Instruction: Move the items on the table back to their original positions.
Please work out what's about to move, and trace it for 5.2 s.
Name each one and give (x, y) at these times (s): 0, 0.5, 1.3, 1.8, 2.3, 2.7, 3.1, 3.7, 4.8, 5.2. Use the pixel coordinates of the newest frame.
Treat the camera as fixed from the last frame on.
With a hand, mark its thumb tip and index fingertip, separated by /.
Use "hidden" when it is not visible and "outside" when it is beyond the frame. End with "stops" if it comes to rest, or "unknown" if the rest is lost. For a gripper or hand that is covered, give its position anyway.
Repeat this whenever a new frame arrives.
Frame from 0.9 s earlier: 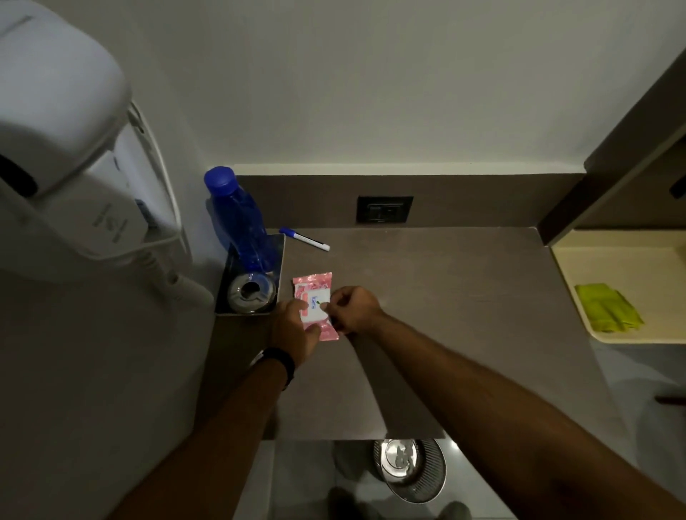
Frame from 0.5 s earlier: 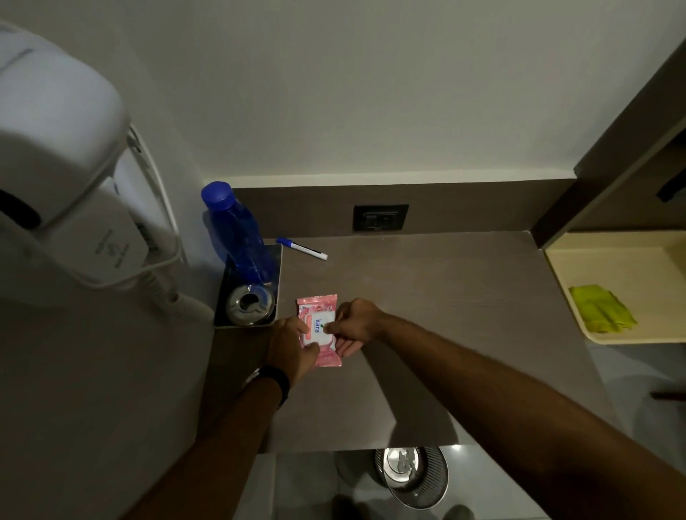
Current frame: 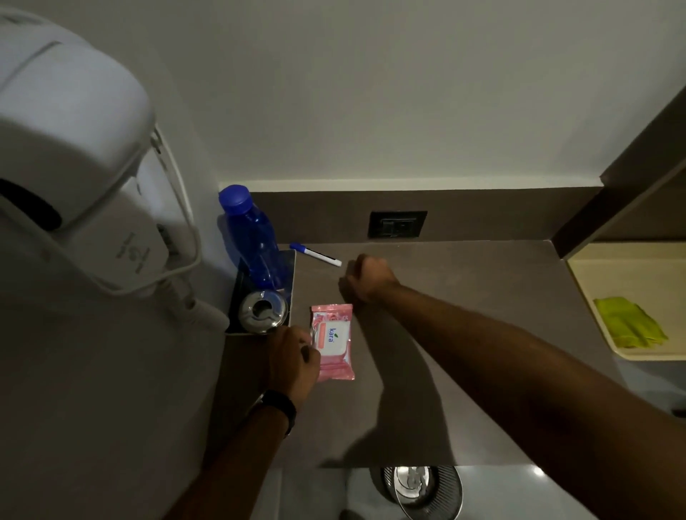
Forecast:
white marker with blue cap: (316, 255) (319, 256) (415, 283) (414, 288) (414, 285) (416, 285) (420, 285) (416, 281) (434, 282) (434, 282)
blue water bottle: (255, 239) (255, 239) (255, 239) (255, 239) (262, 233) (399, 208) (415, 222) stops
round steel ashtray: (263, 311) (263, 311) (263, 311) (263, 311) (263, 311) (263, 311) (263, 311) (263, 311) (483, 283) (537, 255)
left hand: (313, 347)/(309, 342) (298, 370)/(298, 365) (331, 349)/(328, 343) (293, 293)/(246, 272) (289, 232)/(248, 219) (421, 223)/(397, 191) (437, 235)/(405, 206) (331, 297)/(303, 272) (505, 317)/(463, 261) (304, 305)/(282, 291)
right hand: (350, 275)/(357, 274) (347, 261)/(344, 256) (447, 292)/(443, 285) (442, 291)/(441, 282) (441, 292)/(442, 282) (443, 293)/(443, 281) (442, 291)/(441, 280) (440, 287)/(439, 278) (484, 279)/(478, 281) (546, 245)/(546, 250)

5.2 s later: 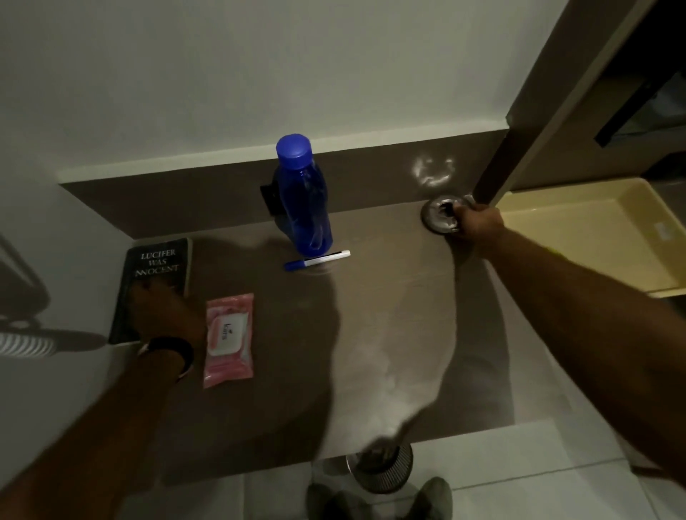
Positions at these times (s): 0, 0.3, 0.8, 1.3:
black paperback book: (152, 287) (153, 289) (167, 280) (285, 305)
left hand: (189, 303)/(161, 290) (164, 319)/(118, 314) (182, 306)/(158, 293) (270, 335)/(262, 321)
right hand: (456, 202)/(460, 206) (448, 204)/(459, 219) (441, 258)/(446, 254) (318, 305)/(314, 317)

